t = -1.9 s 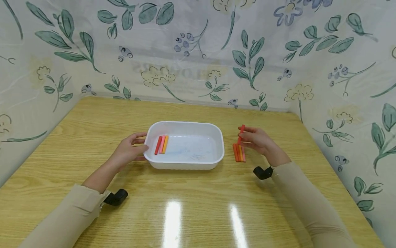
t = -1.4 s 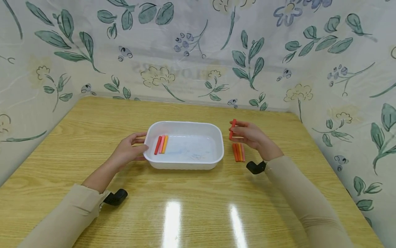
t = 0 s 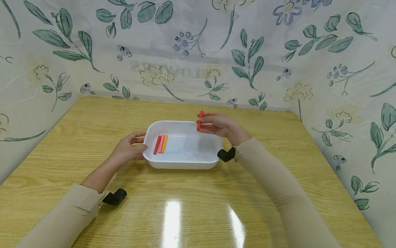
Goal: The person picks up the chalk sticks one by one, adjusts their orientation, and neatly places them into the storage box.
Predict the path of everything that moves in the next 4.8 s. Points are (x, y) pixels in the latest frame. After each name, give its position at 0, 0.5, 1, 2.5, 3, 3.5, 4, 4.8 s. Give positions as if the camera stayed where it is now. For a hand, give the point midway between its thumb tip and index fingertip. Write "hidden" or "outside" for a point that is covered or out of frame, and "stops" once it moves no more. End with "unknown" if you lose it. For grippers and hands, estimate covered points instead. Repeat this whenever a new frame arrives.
red chalk stick: (200, 121) (185, 125) (174, 132) (168, 143) stops
right hand: (188, 118) (174, 123) (163, 132) (162, 131) (173, 130) (182, 130) (199, 133) (225, 140)

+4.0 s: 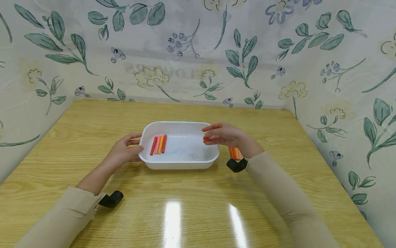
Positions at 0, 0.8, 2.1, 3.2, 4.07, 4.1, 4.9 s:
pink chalk stick: (240, 154) hidden (238, 151) (239, 143) (227, 131) (226, 131) (206, 124)
right hand: (195, 132) (221, 139) (227, 148) (229, 139) (218, 128) (217, 128) (196, 122)

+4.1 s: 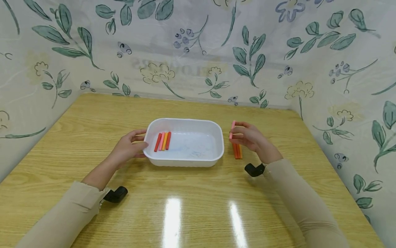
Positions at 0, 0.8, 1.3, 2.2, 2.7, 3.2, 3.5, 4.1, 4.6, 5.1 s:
pink chalk stick: (232, 130) (211, 122) (197, 118) (178, 126) (175, 136) (171, 141) stops
right hand: (222, 126) (201, 120) (186, 117) (167, 125) (164, 136) (164, 140) (164, 134) (171, 125) (186, 126) (201, 132)

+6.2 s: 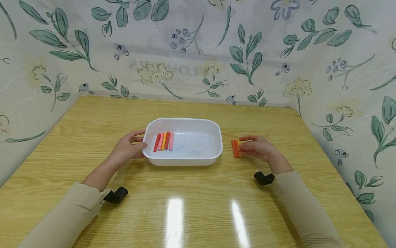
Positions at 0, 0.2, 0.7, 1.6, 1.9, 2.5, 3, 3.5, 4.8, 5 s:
yellow chalk stick: (239, 148) (239, 148) (239, 148) (240, 145) (239, 143) (233, 135) (226, 128) (217, 124) (190, 117) (185, 118)
right hand: (230, 142) (231, 143) (229, 144) (229, 141) (229, 138) (224, 131) (217, 125) (207, 122) (179, 117) (175, 118)

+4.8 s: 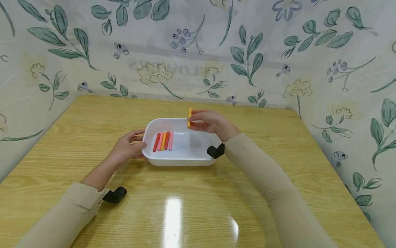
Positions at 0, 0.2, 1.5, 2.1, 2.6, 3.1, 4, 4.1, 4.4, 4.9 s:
yellow chalk stick: (189, 118) (185, 118) (174, 140) stops
right hand: (179, 117) (174, 118) (164, 141) (166, 133) (173, 127) (192, 129) (220, 137) (221, 138) (226, 140) (227, 143)

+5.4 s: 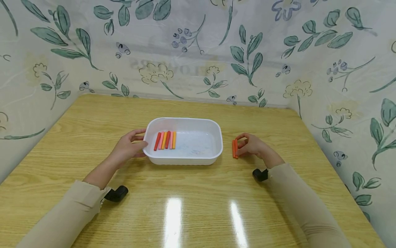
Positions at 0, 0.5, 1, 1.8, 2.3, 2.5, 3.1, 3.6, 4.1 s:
orange chalk stick: (236, 148) (236, 146) (233, 139) (223, 126) (208, 122) (202, 121) (186, 120) (178, 130) (179, 137)
right hand: (225, 145) (225, 141) (223, 134) (213, 123) (198, 118) (192, 118) (175, 119) (167, 130) (168, 138)

